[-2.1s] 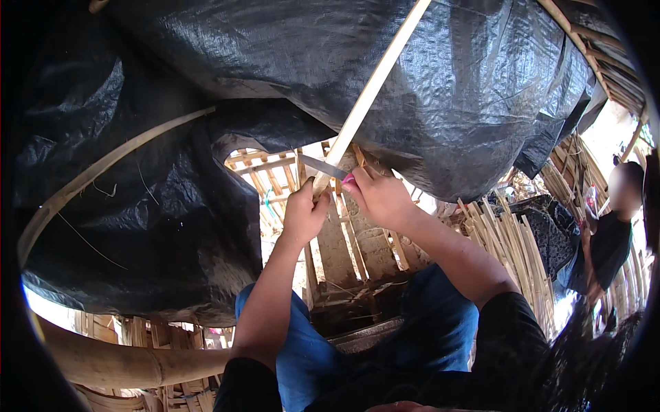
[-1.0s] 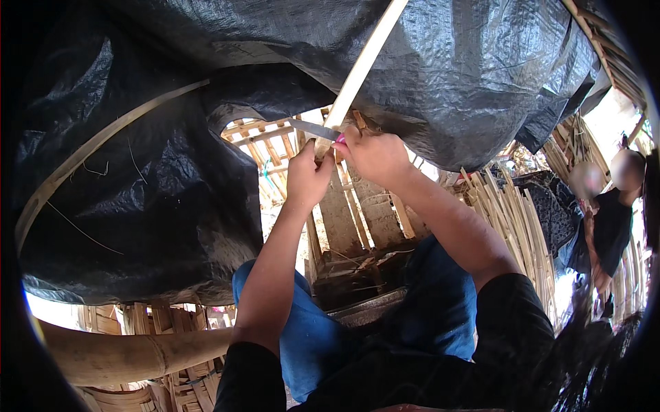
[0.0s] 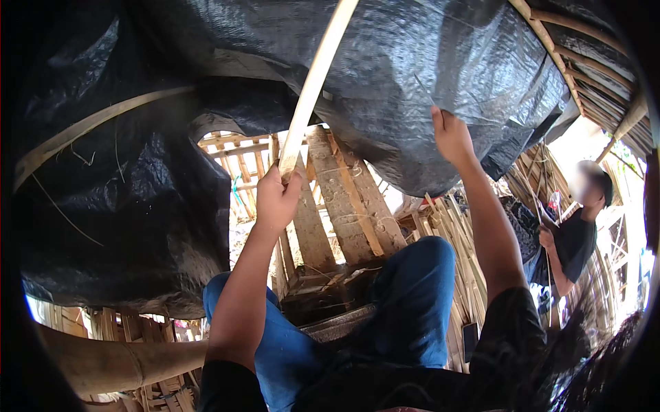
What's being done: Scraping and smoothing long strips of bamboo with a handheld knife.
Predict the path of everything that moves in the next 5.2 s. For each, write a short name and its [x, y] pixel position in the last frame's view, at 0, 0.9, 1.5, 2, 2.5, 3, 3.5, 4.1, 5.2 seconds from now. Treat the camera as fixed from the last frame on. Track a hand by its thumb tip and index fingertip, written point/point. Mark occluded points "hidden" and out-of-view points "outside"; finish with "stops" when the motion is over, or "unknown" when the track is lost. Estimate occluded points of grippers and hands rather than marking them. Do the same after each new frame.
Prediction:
long pale bamboo strip: [310, 93] [326, 90] [356, 112] [354, 116] [360, 109] [357, 113] [354, 113] [350, 103] [335, 70]
knife with pink handle: [430, 101] [316, 159] [311, 160] [331, 147] [339, 133] [374, 109] [339, 148] [306, 161] [335, 118]
left hand: [298, 172]/[295, 170] [297, 176]/[289, 174] [306, 180]/[293, 177] [307, 184]/[294, 185] [308, 183]/[296, 184] [309, 183]/[295, 186] [303, 187]/[290, 188] [303, 176]/[293, 180] [277, 175]/[272, 181]
right hand: [433, 108]/[438, 123] [330, 177]/[337, 165] [323, 178]/[336, 169] [344, 158]/[357, 161] [349, 155]/[362, 157] [376, 132]/[385, 142] [355, 159]/[366, 156] [320, 176]/[334, 175] [340, 145]/[350, 148]

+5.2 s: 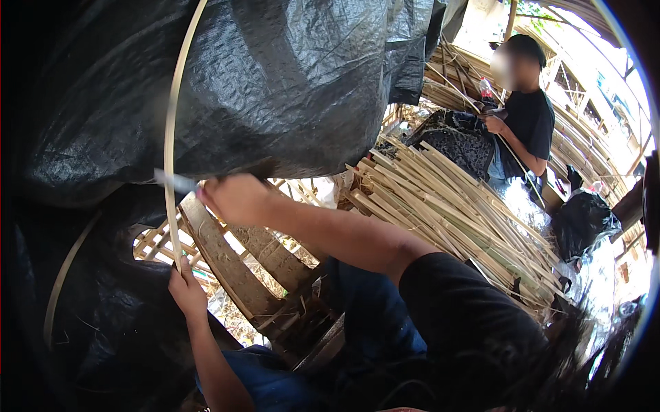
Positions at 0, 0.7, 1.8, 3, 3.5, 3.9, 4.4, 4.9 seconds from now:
long pale bamboo strip: [170, 134] [185, 142] [191, 122] [192, 135] [187, 165] [195, 161] [194, 147] [235, 149]
knife with pink handle: [185, 184] [182, 194] [203, 144] [196, 129] [187, 139] [187, 156] [204, 86] [271, 27]
left hand: [183, 259]/[187, 263] [192, 260]/[200, 273] [193, 261]/[200, 273] [195, 274]/[200, 280] [195, 274]/[200, 285] [199, 276]/[203, 284] [198, 284]/[201, 289] [212, 285]/[212, 292]
right hand: [202, 206]/[218, 197] [199, 210]/[216, 203] [210, 167]/[229, 165] [205, 146]/[229, 153] [200, 158]/[225, 148] [201, 135]/[218, 126] [220, 78]/[245, 82] [276, 31]/[292, 42]

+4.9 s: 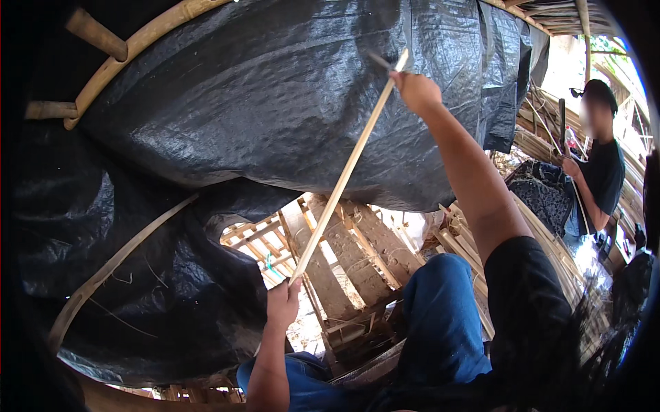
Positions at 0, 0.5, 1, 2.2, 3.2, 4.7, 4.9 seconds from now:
long pale bamboo strip: [349, 170] [344, 156] [268, 144] [321, 163] [286, 138] [316, 132] [321, 140]
knife with pink handle: [388, 68] [420, 81] [330, 195] [302, 236] [291, 123] outside [373, 1]
left hand: [299, 280]/[295, 287] [290, 273]/[291, 282] [272, 253]/[278, 260] [305, 265]/[292, 262] [284, 255]/[276, 260] [286, 279]/[279, 281] [289, 281]/[281, 281]
right hand: [393, 73]/[405, 84] [422, 91]/[428, 103] [343, 206]/[352, 201] [320, 248]/[325, 241] [301, 139]/[320, 139] [345, 12]/[364, 20] [373, 14]/[389, 26]

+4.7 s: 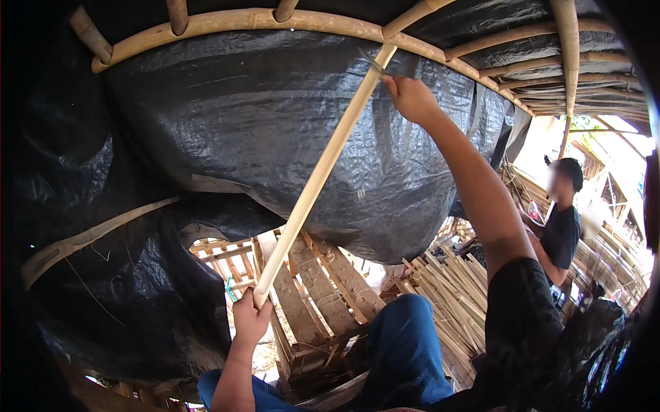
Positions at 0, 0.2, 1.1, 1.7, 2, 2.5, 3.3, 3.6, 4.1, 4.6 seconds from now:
long pale bamboo strip: [321, 173] [322, 181] [304, 176] [333, 197] [320, 196] [308, 225] [308, 224] [308, 222] [308, 221] [306, 214]
knife with pink handle: [377, 68] [399, 76] [365, 198] [346, 205] [328, 220] [284, 270] [286, 269] [287, 268] [288, 262] [287, 257]
left hand: [265, 299]/[257, 299] [268, 300]/[259, 300] [264, 279]/[258, 279] [285, 286]/[277, 282] [289, 289]/[287, 282] [294, 289]/[291, 283] [284, 273]/[295, 287] [284, 272]/[295, 287] [286, 266]/[298, 286] [284, 263]/[292, 289]
right hand: [379, 81]/[388, 90] [397, 88]/[403, 99] [355, 202]/[352, 215] [340, 215]/[334, 216] [325, 227]/[319, 228] [302, 280]/[304, 270] [300, 281]/[309, 275] [300, 279]/[309, 273] [301, 275]/[311, 268] [302, 272]/[311, 264]

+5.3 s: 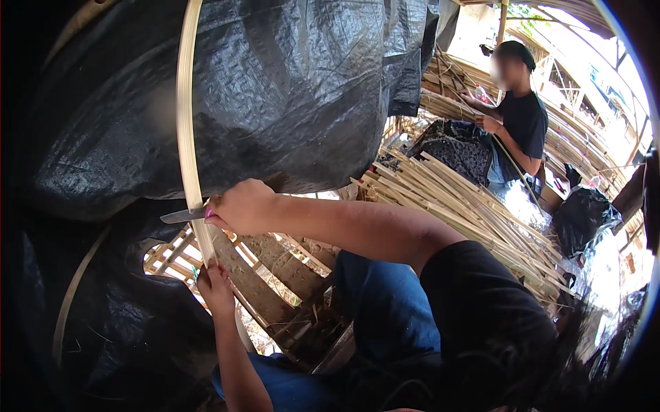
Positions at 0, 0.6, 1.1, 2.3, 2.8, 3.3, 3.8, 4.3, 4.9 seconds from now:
long pale bamboo strip: [187, 149] [168, 179] [171, 180] [172, 162] [190, 152] [213, 153] [189, 155] [141, 165] [133, 163]
knife with pink handle: [194, 214] [193, 193] [189, 247] [199, 173] [215, 221] [221, 258] [206, 272] [182, 270] [175, 268]
left hand: [208, 260]/[221, 272] [198, 272]/[211, 279] [202, 274]/[213, 280] [211, 271]/[213, 273] [222, 270]/[219, 269] [239, 270]/[234, 262] [213, 273]/[222, 271] [183, 273]/[195, 276] [177, 271]/[192, 278]
right hand: [209, 218]/[224, 206] [210, 199]/[230, 188] [204, 248]/[215, 230] [219, 159]/[242, 203] [233, 230]/[243, 230] [239, 264]/[241, 253] [224, 278]/[231, 263] [196, 278]/[202, 258] [191, 275]/[201, 255]

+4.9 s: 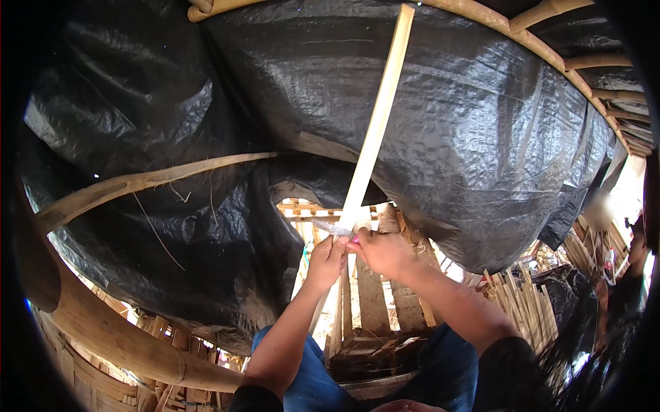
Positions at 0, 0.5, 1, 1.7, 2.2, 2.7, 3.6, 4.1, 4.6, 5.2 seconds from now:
long pale bamboo strip: [374, 136] [367, 166] [372, 166] [378, 156] [385, 157] [373, 155] [379, 156] [384, 152] [369, 150] [407, 157]
knife with pink handle: [340, 232] [343, 226] [368, 193] [393, 124] [416, 78] [354, 245] [416, 106] [410, 83] [371, 163] [411, 94]
left hand: [344, 235]/[347, 249] [344, 231]/[349, 248] [363, 255]/[352, 249] [355, 260]/[348, 259] [358, 260]/[352, 259] [353, 256]/[355, 250] [355, 258]/[354, 259] [353, 261]/[349, 261] [345, 257]/[341, 259] [350, 273]/[342, 271]
right hand: [351, 247]/[368, 240] [351, 242]/[365, 240] [377, 210]/[393, 208] [404, 148]/[413, 151] [419, 108]/[431, 114] [362, 256]/[375, 242] [415, 138]/[425, 142] [413, 116]/[424, 129] [387, 151]/[403, 155] [429, 85]/[445, 91]

